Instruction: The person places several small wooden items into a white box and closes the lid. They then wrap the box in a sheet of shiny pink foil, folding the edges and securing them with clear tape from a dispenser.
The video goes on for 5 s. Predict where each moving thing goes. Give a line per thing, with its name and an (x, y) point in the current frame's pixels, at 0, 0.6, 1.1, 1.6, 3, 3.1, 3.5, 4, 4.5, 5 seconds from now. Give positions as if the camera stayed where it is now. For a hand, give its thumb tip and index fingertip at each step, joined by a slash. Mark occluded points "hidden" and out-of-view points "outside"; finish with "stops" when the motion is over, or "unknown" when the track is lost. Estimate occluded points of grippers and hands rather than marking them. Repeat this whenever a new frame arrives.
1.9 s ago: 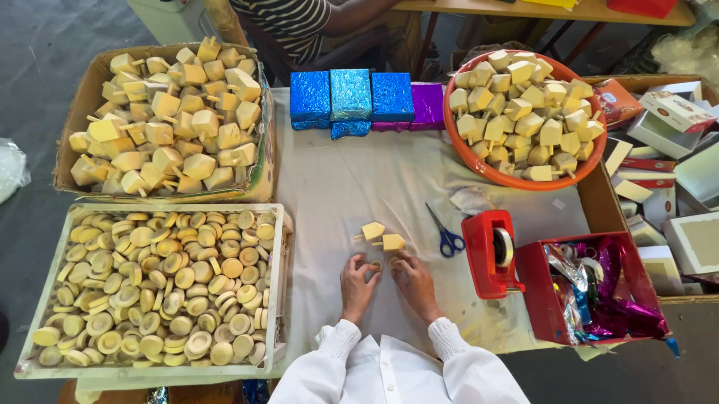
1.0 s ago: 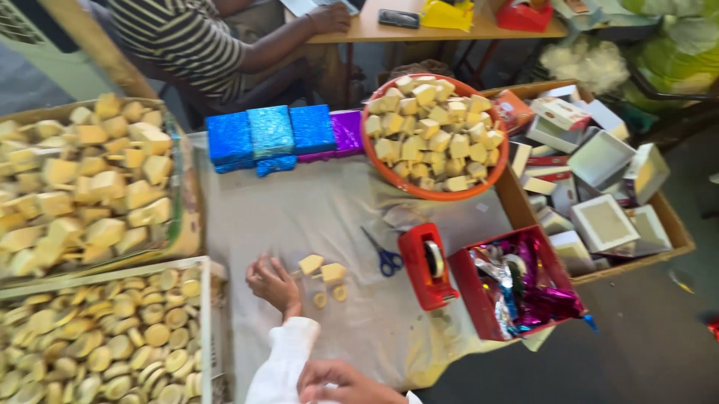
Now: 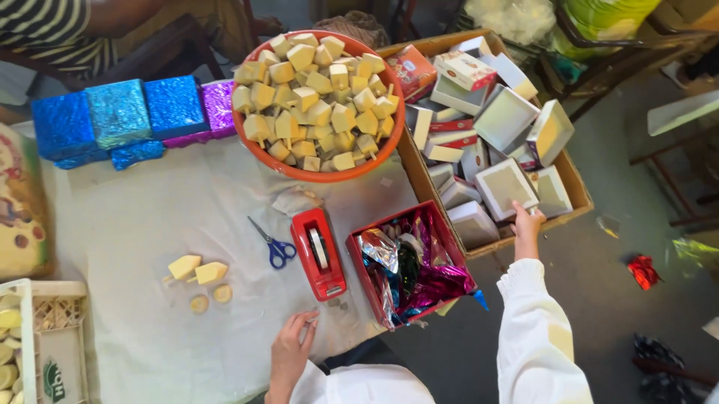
small white open box: (473, 224) (473, 224) (514, 172) (417, 190) (206, 352) (231, 344) (225, 319) (229, 318) stops
crumpled white wiping cloth: (297, 202) (297, 202) (297, 202) (297, 202) (297, 202) (297, 202) (282, 213) (242, 302) (240, 301) (241, 327)
left hand: (313, 323)/(314, 313) (310, 328)/(310, 319) (305, 321)/(305, 315) (293, 315)/(298, 308) (168, 373)/(161, 343) (198, 361)/(191, 332) (219, 349)/(182, 309) (228, 352)/(183, 309) (229, 353)/(190, 307) (228, 356)/(190, 308)
right hand: (513, 199)/(536, 204) (474, 202)/(505, 178) (533, 188)/(541, 176) (422, 222)/(435, 206) (241, 251)/(238, 243) (258, 224)/(255, 212) (272, 216)/(263, 206) (240, 310)/(229, 305) (232, 314)/(225, 299) (236, 336)/(223, 336)

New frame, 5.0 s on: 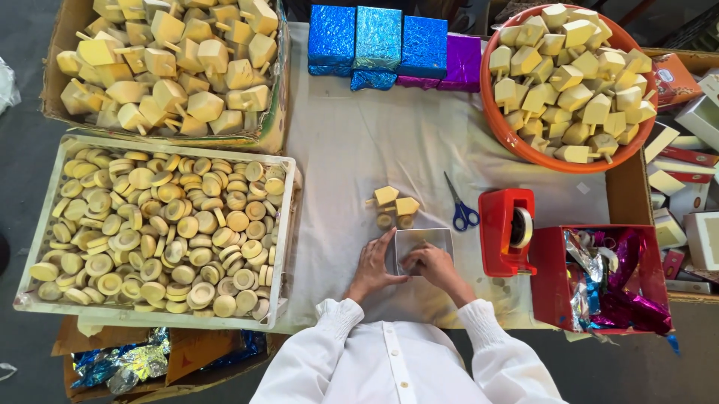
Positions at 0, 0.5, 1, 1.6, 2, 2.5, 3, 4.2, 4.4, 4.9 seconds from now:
crumpled white wiping cloth: (413, 261) (432, 255) (408, 252) (427, 242) (409, 243) (430, 257) (405, 252) (405, 241) (406, 250) (428, 263)
right hand: (414, 268)/(405, 263) (432, 268)/(428, 269) (405, 257)/(399, 248) (430, 252)/(425, 237) (408, 258)/(399, 240) (436, 267)/(427, 268) (409, 263)/(399, 259) (404, 253)/(396, 241) (411, 263)/(400, 258) (433, 267)/(421, 265)

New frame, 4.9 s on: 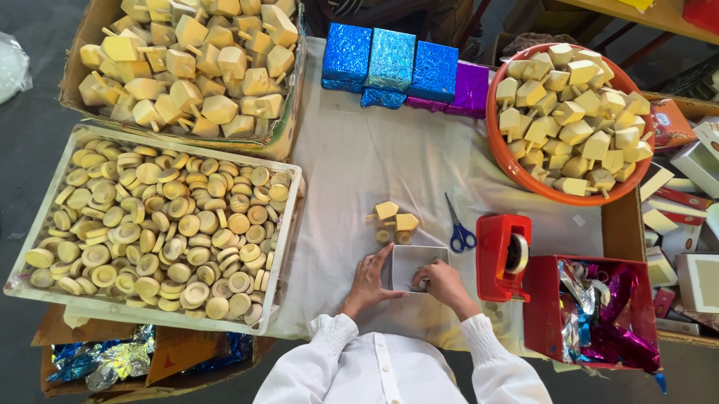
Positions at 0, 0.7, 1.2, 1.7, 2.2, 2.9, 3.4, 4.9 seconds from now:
crumpled white wiping cloth: (424, 282) (432, 256) (434, 263) (402, 281) (420, 260) (406, 277) (416, 268) (421, 286)
right hand: (429, 286)/(417, 284) (432, 268)/(428, 252) (433, 276)/(430, 274) (402, 289)/(402, 281) (425, 264)/(423, 253) (406, 290)/(399, 286) (419, 274)/(412, 269) (422, 285)/(430, 281)

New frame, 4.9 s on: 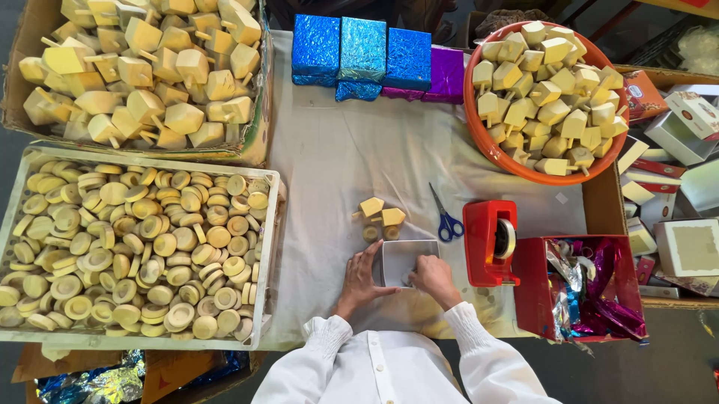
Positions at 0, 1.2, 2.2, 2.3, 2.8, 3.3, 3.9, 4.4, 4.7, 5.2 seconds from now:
crumpled white wiping cloth: (411, 277) (388, 251) (387, 251) (394, 251) (415, 265) (386, 268) (458, 171) (457, 185) stops
wooden spinning top: (393, 217) (393, 217) (393, 217) (393, 217) (393, 217) (393, 217) (393, 217) (393, 217) (388, 213) (430, 242)
left hand: (398, 292)/(378, 240) (390, 291)/(371, 233) (390, 290)/(374, 237) (391, 290)/(374, 237) (392, 290)/(375, 237) (387, 289)/(376, 237) (391, 291)/(374, 237) (391, 289)/(374, 235) (378, 258)/(370, 240) (361, 224)/(377, 197)
right hand: (412, 276)/(420, 272) (389, 262)/(379, 253) (389, 261)/(381, 248) (397, 260)/(391, 247) (413, 277)/(412, 274) (383, 272)/(382, 273) (454, 183)/(462, 164) (388, 213)/(400, 194) (379, 219)/(390, 200) (427, 249)/(437, 226)

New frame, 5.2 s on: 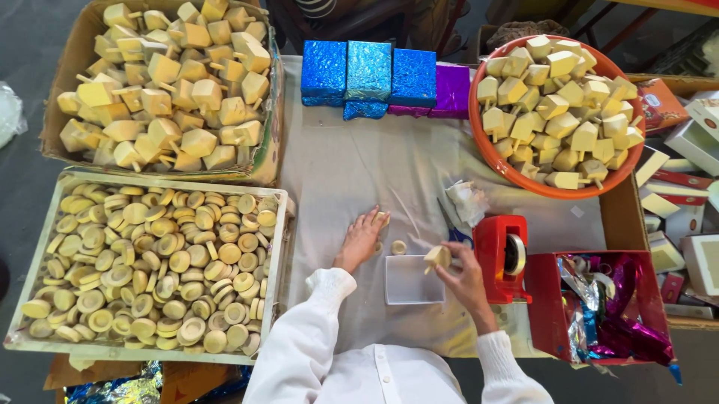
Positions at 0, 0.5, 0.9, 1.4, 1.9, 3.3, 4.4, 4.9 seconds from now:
wooden spinning top: (380, 219) (364, 237) (367, 262) (364, 258) (391, 270) (394, 269) (384, 266) (384, 266)
wooden spinning top: (438, 258) (402, 275) (396, 278) (393, 271) (416, 284) (430, 273) (422, 274) (422, 274)
left hand: (371, 240)/(387, 213) (368, 245)/(357, 226) (356, 268)/(358, 259) (355, 267)/(354, 259) (408, 294)/(411, 270) (397, 281)/(400, 253) (365, 266)/(361, 250) (362, 261)/(363, 245)
right hand: (436, 266)/(445, 242) (404, 292)/(398, 264) (401, 294)/(397, 269) (393, 283)/(399, 259) (430, 277)/(418, 269) (423, 280)/(429, 262) (487, 297)/(462, 253) unknown

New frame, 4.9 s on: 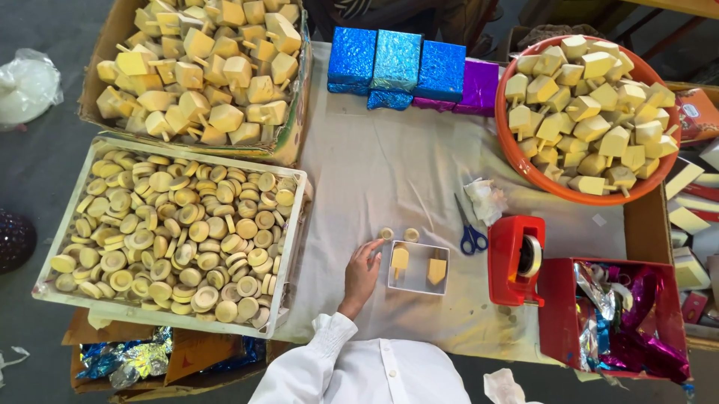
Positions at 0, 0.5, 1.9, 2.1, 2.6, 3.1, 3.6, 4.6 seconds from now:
small round wooden disc: (386, 233) (386, 233) (378, 243) (369, 257) (384, 265) (420, 263) (422, 262) (427, 259)
small round wooden disc: (411, 235) (411, 235) (424, 229) (425, 269) (417, 277) stops
left hand: (379, 255)/(381, 240) (377, 254)/(380, 241) (383, 255)/(383, 239) (375, 265)/(368, 249) (388, 275)/(380, 253) (422, 273)/(427, 241) (424, 271)/(427, 241) (373, 289)/(370, 275)

